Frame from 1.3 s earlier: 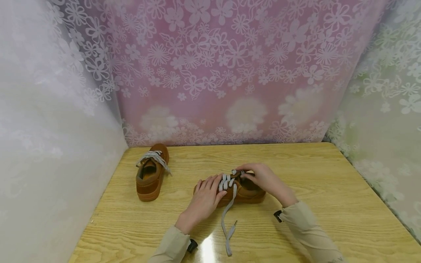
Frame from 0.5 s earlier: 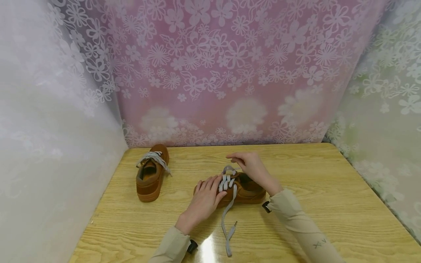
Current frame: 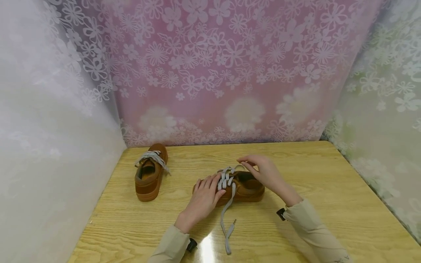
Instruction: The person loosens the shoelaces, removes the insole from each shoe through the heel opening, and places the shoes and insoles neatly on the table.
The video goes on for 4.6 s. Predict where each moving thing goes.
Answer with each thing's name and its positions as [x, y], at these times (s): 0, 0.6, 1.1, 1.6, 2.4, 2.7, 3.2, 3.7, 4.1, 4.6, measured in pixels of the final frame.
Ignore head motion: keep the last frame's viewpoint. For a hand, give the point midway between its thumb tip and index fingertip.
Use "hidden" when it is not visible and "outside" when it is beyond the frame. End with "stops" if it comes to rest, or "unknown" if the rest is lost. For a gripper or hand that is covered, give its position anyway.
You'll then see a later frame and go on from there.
right hand: [243, 163] [247, 172] [243, 171] [245, 174] [241, 179] [246, 177] [252, 182] [248, 186] [248, 182] [248, 182]

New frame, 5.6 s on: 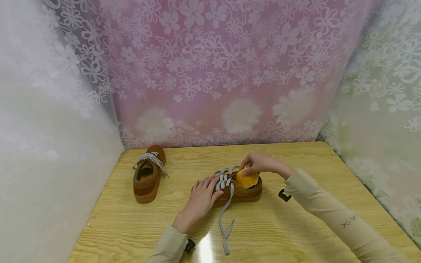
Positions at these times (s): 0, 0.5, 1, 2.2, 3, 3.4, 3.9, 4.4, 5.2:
yellow-orange insole: [247, 179] [248, 179] [251, 179] [255, 177] [263, 175] [268, 175] [280, 170] [284, 162] [290, 167]
right hand: [245, 173] [256, 168] [261, 167] [252, 183] [254, 185] [260, 182] [270, 176] [273, 163] [287, 168]

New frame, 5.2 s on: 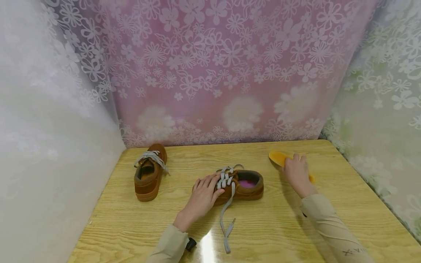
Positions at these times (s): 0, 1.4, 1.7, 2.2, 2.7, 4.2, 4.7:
brown shoe with grey laces: [230, 186] [230, 186] [230, 186] [230, 186] [230, 186] [225, 187] [209, 186]
left hand: [227, 182] [227, 182] [227, 182] [226, 180] [230, 195] [221, 204] [198, 188]
right hand: [289, 166] [288, 169] [288, 168] [289, 169] [267, 160] [237, 171] [226, 183]

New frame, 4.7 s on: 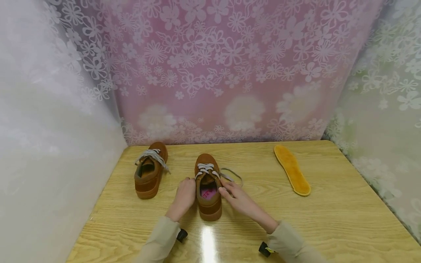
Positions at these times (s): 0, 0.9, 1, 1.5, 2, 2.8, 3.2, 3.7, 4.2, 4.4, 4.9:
brown shoe with grey laces: [209, 186] [207, 186] [207, 186] [206, 186] [198, 181] [188, 167] stops
left hand: [198, 187] [197, 171] [199, 173] [201, 176] [193, 174] [183, 156] [183, 155] [181, 161] [149, 156] [146, 163] [149, 167]
right hand: [225, 183] [228, 180] [228, 182] [222, 182] [210, 178] [198, 163] [201, 161] [205, 151] [169, 166] [159, 175] [158, 183]

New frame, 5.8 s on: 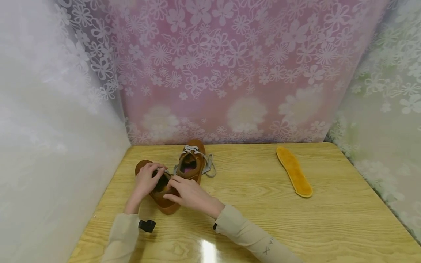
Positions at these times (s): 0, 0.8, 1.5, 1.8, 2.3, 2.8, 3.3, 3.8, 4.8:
brown shoe with grey laces: [159, 186] [168, 198] [174, 201] [176, 202] [193, 205] [204, 204] [213, 204] [230, 202] [243, 185]
left hand: [170, 169] [175, 176] [161, 182] [163, 185] [181, 193] [196, 200] [204, 200] [220, 197] [233, 179]
right hand: [171, 195] [188, 198] [190, 198] [198, 205] [220, 204] [226, 195] [233, 195] [250, 193] [261, 179]

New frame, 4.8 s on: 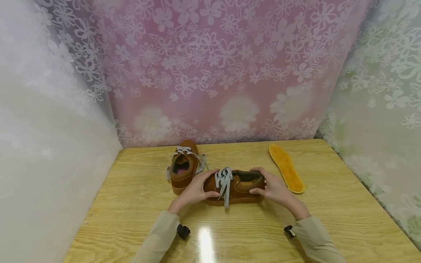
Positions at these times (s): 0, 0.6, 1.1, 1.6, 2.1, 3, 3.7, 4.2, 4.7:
right hand: [253, 180] [242, 171] [229, 178] [231, 176] [232, 169] [232, 174] [237, 167] [233, 174] [241, 164]

